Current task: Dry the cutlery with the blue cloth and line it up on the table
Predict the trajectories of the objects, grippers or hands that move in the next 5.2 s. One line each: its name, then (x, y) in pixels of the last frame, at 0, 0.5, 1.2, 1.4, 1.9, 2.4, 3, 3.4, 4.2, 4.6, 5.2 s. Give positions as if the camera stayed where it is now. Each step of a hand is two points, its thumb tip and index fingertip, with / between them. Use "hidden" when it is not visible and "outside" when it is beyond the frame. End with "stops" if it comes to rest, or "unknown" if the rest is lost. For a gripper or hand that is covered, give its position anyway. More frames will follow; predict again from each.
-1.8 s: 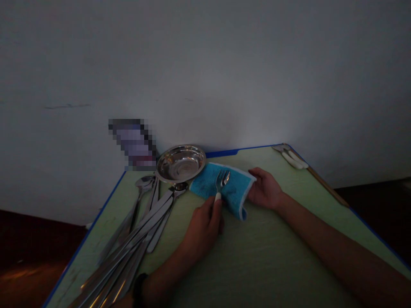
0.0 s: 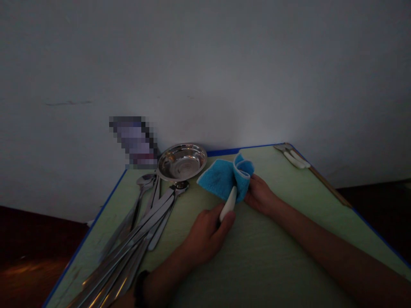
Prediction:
blue cloth: (228, 177) (228, 177) (229, 182) (228, 183) (228, 175) (230, 180) (226, 182) (227, 181) (238, 172) (237, 184) (233, 184)
left hand: (234, 213)/(228, 228) (234, 213)/(228, 227) (237, 218)/(231, 233) (236, 218)/(230, 235) (234, 214)/(228, 234) (236, 217)/(230, 235) (233, 212)/(228, 232) (232, 213)/(225, 236) (226, 206)/(223, 231) (230, 208)/(225, 231) (235, 213)/(233, 227)
right hand: (238, 174)/(237, 173) (238, 174)/(235, 174) (242, 168)/(237, 176) (243, 167)/(238, 176) (238, 175)/(237, 172) (244, 166)/(241, 174) (237, 176)/(236, 182) (244, 166)/(235, 176) (259, 156)/(247, 164) (249, 169)/(237, 174) unknown

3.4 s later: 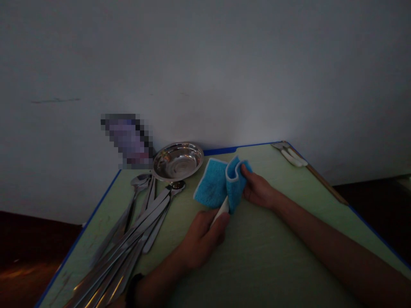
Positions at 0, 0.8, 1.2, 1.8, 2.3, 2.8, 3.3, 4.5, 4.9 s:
white-handled fork: (224, 205) (225, 192) (225, 192) (227, 196) (227, 199) (235, 193) (226, 186) (226, 189) (229, 194)
blue cloth: (223, 181) (234, 173) (234, 184) (230, 185) (226, 185) (229, 177) (227, 171) stops
left hand: (228, 214)/(222, 238) (222, 207)/(219, 233) (226, 210)/(222, 233) (231, 214)/(229, 228) (234, 216)/(230, 226) (230, 210)/(232, 222) (224, 209)/(227, 191) (222, 200)/(225, 217) (229, 208)/(229, 223)
right hand: (240, 166)/(231, 176) (256, 156)/(244, 164) (246, 169)/(234, 174) unknown

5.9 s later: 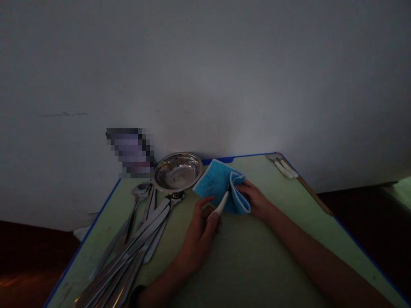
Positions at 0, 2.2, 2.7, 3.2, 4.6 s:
white-handled fork: (223, 200) (219, 198) (217, 197) (217, 201) (216, 187)
blue cloth: (223, 185) (229, 190) (230, 190) (231, 191) (230, 186)
left hand: (216, 212)/(213, 200) (214, 212)/(212, 197) (206, 207)/(211, 200) stops

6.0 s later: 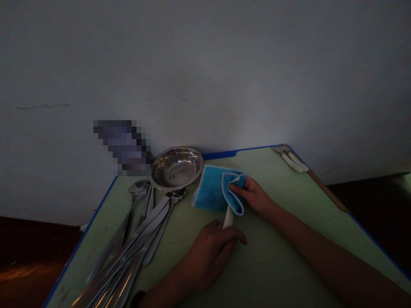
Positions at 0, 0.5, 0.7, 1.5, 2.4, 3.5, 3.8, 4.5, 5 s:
white-handled fork: (229, 216) (196, 192) (204, 192) (201, 191) (198, 191) (196, 190) (207, 191) (239, 225) (243, 227)
blue cloth: (220, 189) (241, 203) (245, 226) (252, 234) (259, 229) (251, 228) (249, 211) (242, 196) (250, 203)
left hand: (234, 240)/(246, 244) (214, 222)/(224, 219) (219, 217)/(225, 211) (218, 220)/(221, 206) (218, 220)/(216, 216) (215, 218)/(211, 218) (220, 223)/(216, 229) (246, 253)/(242, 255) (250, 261)/(248, 262)
right hand: (230, 186)/(228, 185) (251, 176)/(245, 180) (266, 182)/(256, 181) (270, 211)/(266, 190) (271, 202)/(263, 189) (265, 221)/(255, 208) (252, 248)/(237, 213) (259, 201)/(254, 201) (254, 199)/(251, 211)

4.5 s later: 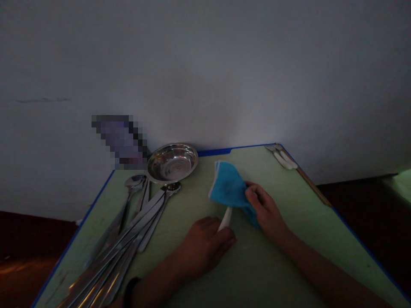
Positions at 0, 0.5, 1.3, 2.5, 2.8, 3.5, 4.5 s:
white-handled fork: (227, 216) (231, 218) (236, 206) (222, 206) (217, 206) (218, 214) (211, 193)
blue cloth: (231, 189) (238, 195) (247, 186) (227, 182) (221, 182) (222, 180) (222, 177)
left hand: (232, 240)/(229, 243) (235, 248)/(234, 249) (225, 228)/(229, 213) (225, 220)/(222, 224) (220, 218)/(219, 228) (222, 224)/(221, 233) (213, 210)/(214, 223)
right hand: (246, 194)/(242, 194) (242, 192)/(239, 203) (248, 187)/(246, 186) (228, 175)/(225, 183) (225, 173)/(221, 181) (224, 177)/(222, 184) (226, 175)/(220, 176)

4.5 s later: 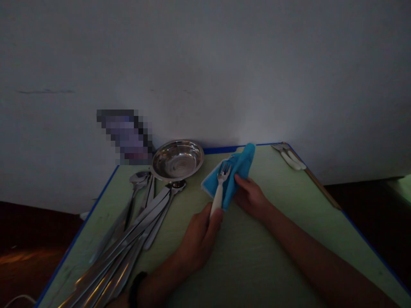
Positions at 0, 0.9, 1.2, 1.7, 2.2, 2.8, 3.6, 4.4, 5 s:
white-handled fork: (219, 192) (221, 195) (220, 193) (223, 196) (225, 198) stops
blue cloth: (231, 176) (229, 178) (233, 175) (231, 179) (231, 184) stops
left hand: (222, 210)/(222, 223) (223, 212)/(224, 218) (223, 211)/(222, 222) (225, 216)/(224, 221) (227, 219)/(224, 226) stops
right hand: (235, 174)/(228, 175) (231, 177)/(229, 174) (236, 174)/(234, 171) (230, 178)/(229, 177) (235, 177)/(235, 187) (237, 178)/(236, 183) (235, 176)/(233, 182) (235, 177)/(233, 186) (234, 177)/(233, 187)

